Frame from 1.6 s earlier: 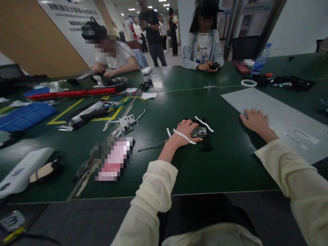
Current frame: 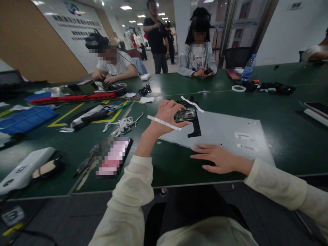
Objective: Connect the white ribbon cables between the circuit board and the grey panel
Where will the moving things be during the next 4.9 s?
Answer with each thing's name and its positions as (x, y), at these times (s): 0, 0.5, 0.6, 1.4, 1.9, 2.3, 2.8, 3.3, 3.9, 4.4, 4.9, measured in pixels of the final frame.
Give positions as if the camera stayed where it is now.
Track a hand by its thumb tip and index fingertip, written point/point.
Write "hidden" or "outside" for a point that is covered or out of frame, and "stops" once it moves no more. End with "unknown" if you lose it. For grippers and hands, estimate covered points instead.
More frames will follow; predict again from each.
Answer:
circuit board in black frame with grey wires: (185, 115) (200, 130) (201, 131) (201, 133) (201, 133) (197, 130) (200, 131) stops
large grey panel: (220, 137) (205, 141) (206, 141) (205, 141) (205, 141) (200, 138) stops
white ribbon strip: (193, 104) (205, 122) (206, 123) (206, 125) (206, 125) (200, 122) (202, 123) stops
white ribbon strip: (164, 123) (183, 136) (186, 136) (188, 139) (188, 138) (184, 134) (187, 136) (189, 137) (195, 130) stops
left hand: (189, 124)/(185, 111) (202, 138)/(198, 125) (204, 139)/(200, 126) (203, 140)/(201, 129) (203, 139)/(201, 128) (198, 136)/(196, 126) (201, 137)/(198, 127) (202, 137)/(199, 126) (202, 124)/(200, 123) stops
right hand: (204, 169)/(192, 158) (199, 183)/(184, 170) (199, 183)/(184, 170) (201, 165)/(190, 155) (228, 135)/(227, 126) (224, 132)/(221, 123) (224, 132)/(220, 123) (224, 132)/(220, 123) (210, 132)/(204, 124) (213, 136)/(207, 129) (216, 137)/(209, 133)

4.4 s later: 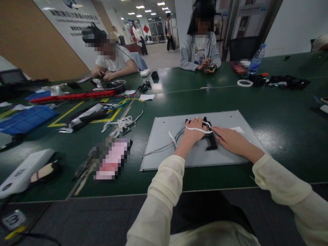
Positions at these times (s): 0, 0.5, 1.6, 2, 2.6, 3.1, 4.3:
white ribbon strip: (198, 130) (198, 129) (157, 134) (157, 152) (160, 164) (161, 164) (167, 153)
left hand: (204, 126)/(203, 123) (203, 125)/(203, 122) (170, 134)/(170, 130) (172, 142)/(168, 137) (172, 150)/(173, 144) (168, 151)/(173, 140) (175, 144)/(172, 134)
right hand: (217, 138)/(210, 129) (221, 138)/(213, 134) (198, 151)/(189, 147) (181, 151)/(180, 149) (182, 142)/(179, 141) (181, 147)/(178, 147) (181, 161)/(177, 156)

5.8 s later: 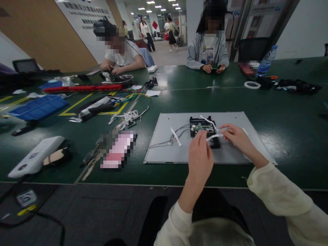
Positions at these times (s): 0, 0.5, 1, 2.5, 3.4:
left hand: (206, 145)/(207, 132) (221, 152)/(216, 139) (220, 153)/(214, 139) (220, 158)/(219, 141) (209, 155)/(208, 140)
right hand: (221, 131)/(220, 129) (219, 135)/(220, 132) (224, 136)/(224, 132) (254, 168)/(249, 157) (212, 159)/(205, 141)

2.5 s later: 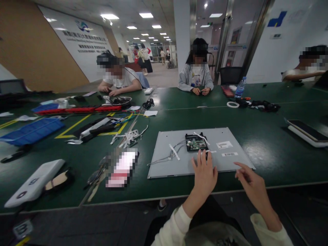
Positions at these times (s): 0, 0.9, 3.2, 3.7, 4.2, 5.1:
circuit board in black frame with grey wires: (196, 144) (196, 144) hidden hidden (246, 120) (203, 143)
white ribbon strip: (202, 137) (202, 137) hidden hidden (260, 120) (204, 136)
white ribbon strip: (210, 152) (206, 152) hidden hidden (243, 129) (209, 155)
left hand: (214, 167)/(212, 153) (205, 165)/(203, 153) (208, 166)/(205, 154) (209, 166)/(206, 154) (209, 166)/(207, 154) (203, 144)/(202, 137)
right hand: (239, 172)/(235, 164) (208, 169)/(201, 155) unknown

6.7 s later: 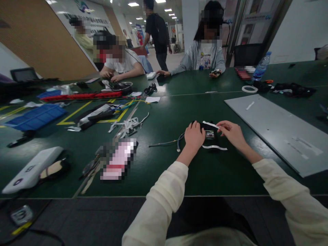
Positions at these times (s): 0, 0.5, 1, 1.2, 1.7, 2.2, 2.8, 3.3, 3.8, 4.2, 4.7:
circuit board in black frame with grey wires: (208, 137) (208, 135) (206, 131) (206, 130) (207, 134) (207, 133) (207, 134) (207, 131) (208, 134) stops
white ribbon strip: (211, 124) (207, 117) (189, 140) (189, 141) (192, 141) (191, 142) (191, 142) (188, 140) (190, 142) (193, 142) (192, 143)
white ribbon strip: (215, 147) (215, 147) (215, 147) (215, 147) (215, 147) (217, 147) (216, 142) (193, 144) (189, 147) stops
short white ribbon strip: (250, 106) (250, 106) (250, 106) (250, 106) (250, 106) (250, 106) (250, 106) (250, 106) (250, 106) (250, 106) (233, 109)
right hand: (219, 127)/(217, 126) (219, 124)/(214, 120) (196, 143)/(196, 132) (198, 142)/(198, 128) (217, 139)/(218, 142) (217, 147)/(219, 148) (219, 142)/(221, 143) (195, 147)/(189, 144) (193, 160)/(186, 147) (234, 111)/(231, 108) unknown

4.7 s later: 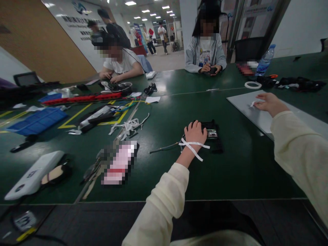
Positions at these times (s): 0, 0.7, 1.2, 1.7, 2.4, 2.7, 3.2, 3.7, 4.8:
circuit board in black frame with grey wires: (210, 134) (210, 135) (208, 128) (209, 126) (211, 133) (210, 133) (209, 133) (209, 132) (204, 122)
large grey panel: (284, 124) (284, 124) (284, 124) (284, 124) (284, 124) (289, 128) (289, 128) (285, 130) (249, 140)
white ribbon strip: (195, 143) (195, 143) (192, 142) (192, 142) (192, 140) (190, 140) (189, 139) (188, 139) (183, 136)
white ribbon strip: (192, 150) (193, 150) (193, 148) (193, 148) (187, 146) (185, 145) (184, 143) (183, 145) (177, 142)
short white ribbon strip: (236, 107) (209, 113) (193, 139) (194, 137) (196, 137) (196, 138) (196, 138) (194, 139) (188, 134)
left hand: (205, 128)/(201, 123) (205, 129)/(202, 124) (204, 130)/(201, 124) (204, 131)/(202, 124) (208, 128)/(204, 122) (214, 135)/(208, 124) (213, 141)/(207, 122) (213, 140)/(205, 120) (207, 131)/(199, 113)

